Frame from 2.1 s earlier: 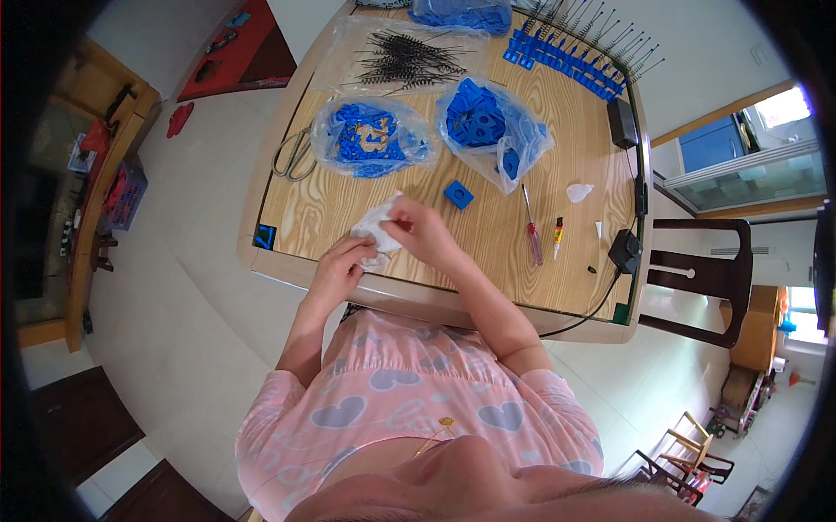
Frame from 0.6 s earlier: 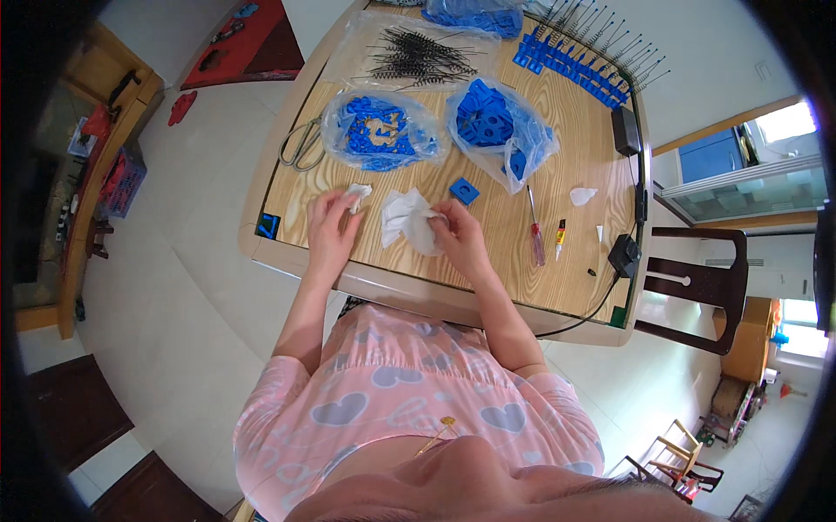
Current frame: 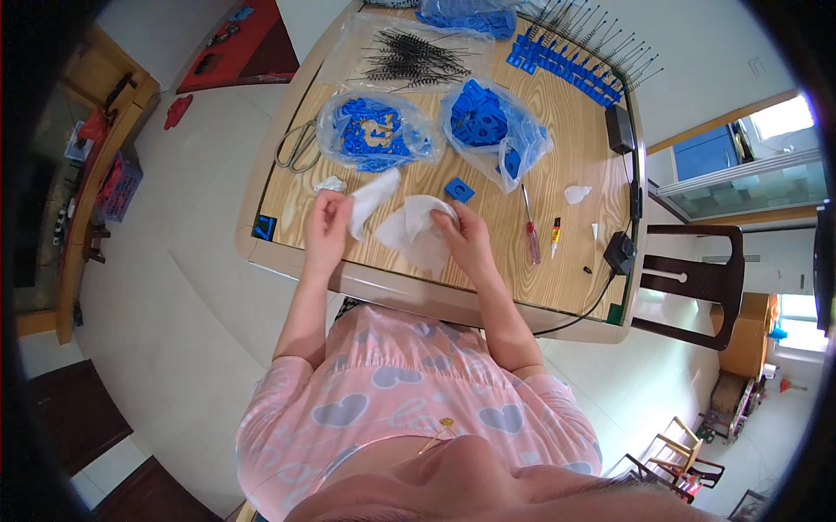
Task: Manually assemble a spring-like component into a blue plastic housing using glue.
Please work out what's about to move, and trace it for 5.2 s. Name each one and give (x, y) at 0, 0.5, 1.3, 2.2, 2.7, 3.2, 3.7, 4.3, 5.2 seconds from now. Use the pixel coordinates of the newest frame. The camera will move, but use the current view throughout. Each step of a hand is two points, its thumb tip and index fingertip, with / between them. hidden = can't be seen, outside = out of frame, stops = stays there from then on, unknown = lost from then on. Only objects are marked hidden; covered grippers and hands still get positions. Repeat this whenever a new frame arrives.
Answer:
white tissue sheet: (415, 230) (382, 229) (383, 255) (340, 233) (363, 282) (340, 230) stops
left hand: (353, 206)/(351, 204) (362, 223)/(365, 228) (369, 257)/(366, 249) (328, 218)/(327, 202) (363, 303)/(365, 292) (323, 240)/(333, 223) (390, 84)/(389, 81) (382, 73)/(381, 71) (422, 214)/(425, 209)
right hand: (431, 216)/(441, 226) (395, 231)/(390, 222) (409, 254)/(406, 235) (354, 247)/(346, 224) (384, 306)/(375, 293) (382, 234)/(383, 227) (404, 232)/(399, 216) (403, 230)/(397, 218) (436, 209)/(434, 205)

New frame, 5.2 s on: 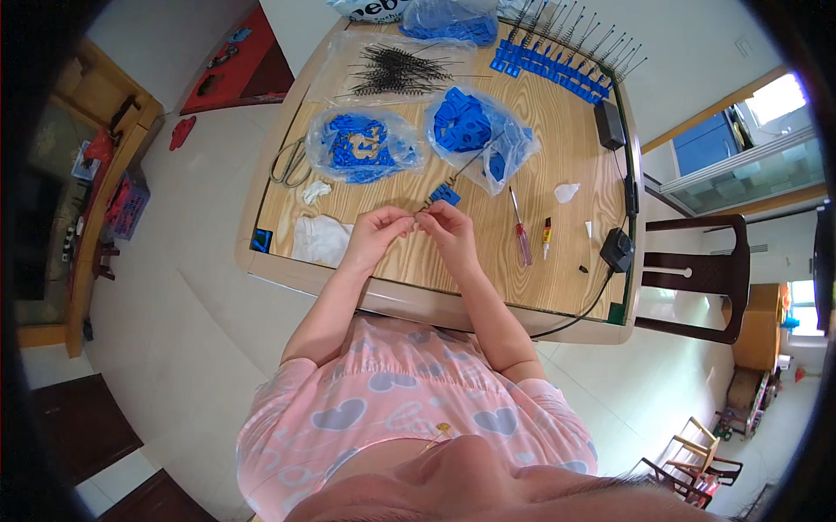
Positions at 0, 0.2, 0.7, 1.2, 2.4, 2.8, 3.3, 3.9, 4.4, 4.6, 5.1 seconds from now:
black wire spring rod: (451, 181) (475, 188) (452, 204) (471, 207) (453, 204) (455, 204) (459, 204) stops
small blue plastic cap: hidden hidden hidden (397, 202) (409, 228) (410, 228) (410, 226) (421, 223) stops
left hand: (409, 221)/(412, 217) (394, 212)/(395, 209) (361, 141)/(357, 135) (394, 209)/(393, 201) (403, 235)/(399, 229) (404, 234)/(399, 231) (405, 233)/(399, 229) (412, 226)/(409, 213) (320, 137)/(324, 130) (332, 129)/(336, 124) (352, 151)/(355, 141)
right hand: (422, 215)/(420, 212) (442, 210)/(440, 206) (426, 222)/(429, 221) (437, 219)/(437, 216) (426, 221)/(427, 220) stops

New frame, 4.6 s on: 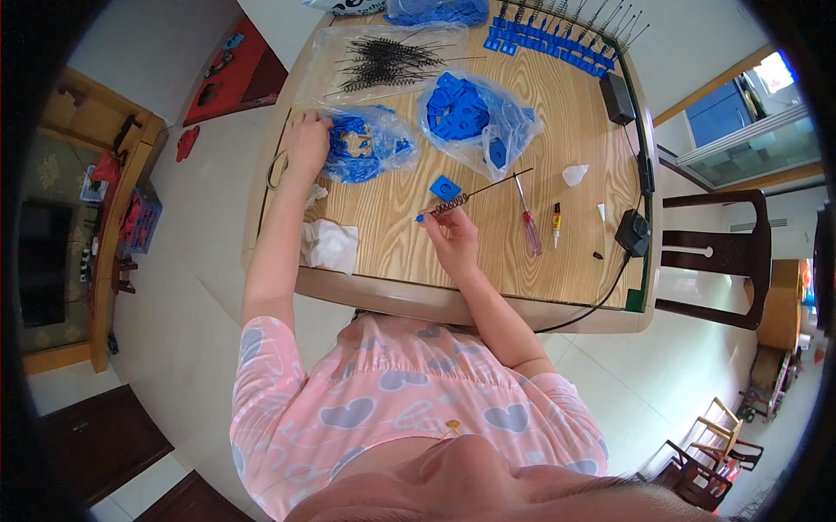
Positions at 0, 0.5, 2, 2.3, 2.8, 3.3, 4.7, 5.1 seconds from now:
black wire spring rod: (457, 201) (462, 201) (413, 161) (400, 113) (411, 101) (445, 106) (411, 112) (411, 113)
small blue plastic cap: (421, 218) (423, 218) (376, 210) (378, 176) (388, 159) (403, 160) (378, 175) (379, 174)
blue plastic pin: hidden (344, 150) (387, 208) (390, 179) (396, 160) (409, 159) (390, 170) (390, 171)
left hand: (324, 130)/(328, 124) (342, 153)/(342, 143) (387, 218)/(385, 208) (392, 193)/(392, 184) (399, 176)/(399, 170) (409, 172)/(403, 152) (387, 186)/(384, 183) (388, 183)/(384, 181)
right hand: (424, 218)/(430, 214) (427, 218)/(431, 213) (394, 196)/(400, 194) (391, 158)/(395, 157) (397, 142)/(394, 140) (416, 144)/(418, 140) (393, 161)/(393, 158) (395, 160)/(391, 157)

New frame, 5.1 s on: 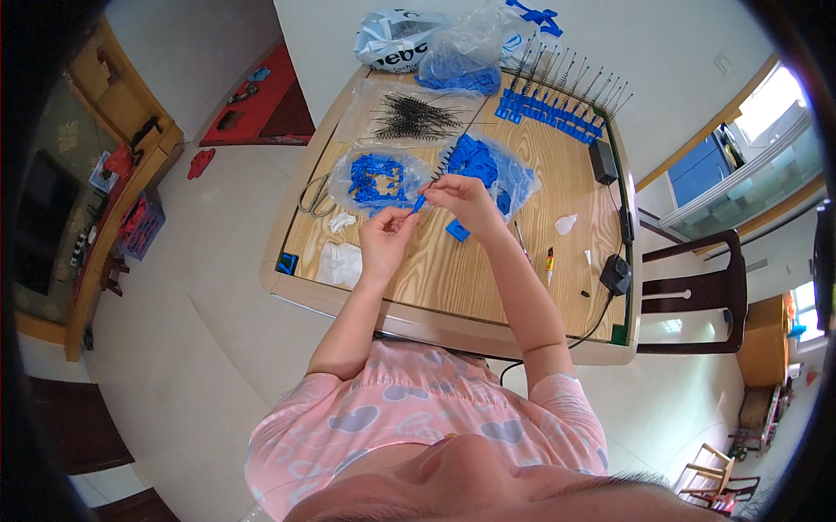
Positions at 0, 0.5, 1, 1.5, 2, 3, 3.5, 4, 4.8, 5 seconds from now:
black wire spring rod: (444, 159) (441, 159) (497, 172) (507, 220) (518, 209) (484, 245) stops
small blue plastic cap: (422, 198) (422, 199) (472, 206) (496, 248) stops
blue plastic pin: (417, 207) (417, 207) (401, 237) (395, 238) stops
left hand: (416, 216)/(413, 213) (415, 219)/(415, 216) (400, 242)/(395, 237) (393, 244)/(390, 237) (395, 247)/(392, 235) (385, 196)/(385, 193) (404, 207)/(404, 202) (409, 204)/(407, 199) (413, 221)/(416, 219) (421, 240)/(426, 240)
right hand: (428, 195)/(423, 193) (427, 194)/(421, 193) (477, 200)/(476, 201) (500, 243)/(500, 242) (504, 235)/(505, 233) (490, 271)/(496, 270) (490, 275)/(499, 270) (495, 277)/(505, 272) (485, 270)/(490, 264) (459, 258)/(462, 246)

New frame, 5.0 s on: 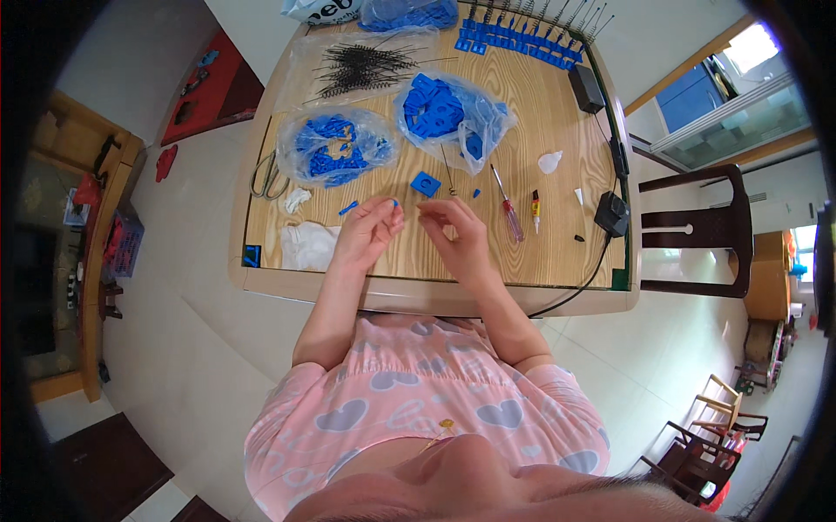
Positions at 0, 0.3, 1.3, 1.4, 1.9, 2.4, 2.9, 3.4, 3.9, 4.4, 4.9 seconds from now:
small blue plastic cap: (395, 204) (402, 219) hidden hidden (394, 218) (375, 215) (354, 217) (356, 215) stops
yellow and black glue tube: (536, 207) (536, 207) (536, 207) (536, 207) (536, 207) (449, 176) (363, 180) (369, 181) stops
left hand: (384, 205)/(389, 204) (394, 221)/(399, 217) (411, 233)/(409, 226) (411, 233)/(409, 225) (392, 224)/(388, 218) (377, 223)/(373, 216) (356, 224)/(351, 216) stops
right hand: (427, 221)/(428, 207) (412, 224)/(412, 214) (418, 229)/(426, 225) (419, 229)/(426, 225) (541, 203)/(552, 205) (453, 176)/(446, 174) (365, 176)/(362, 179) (377, 171)/(363, 171) stops

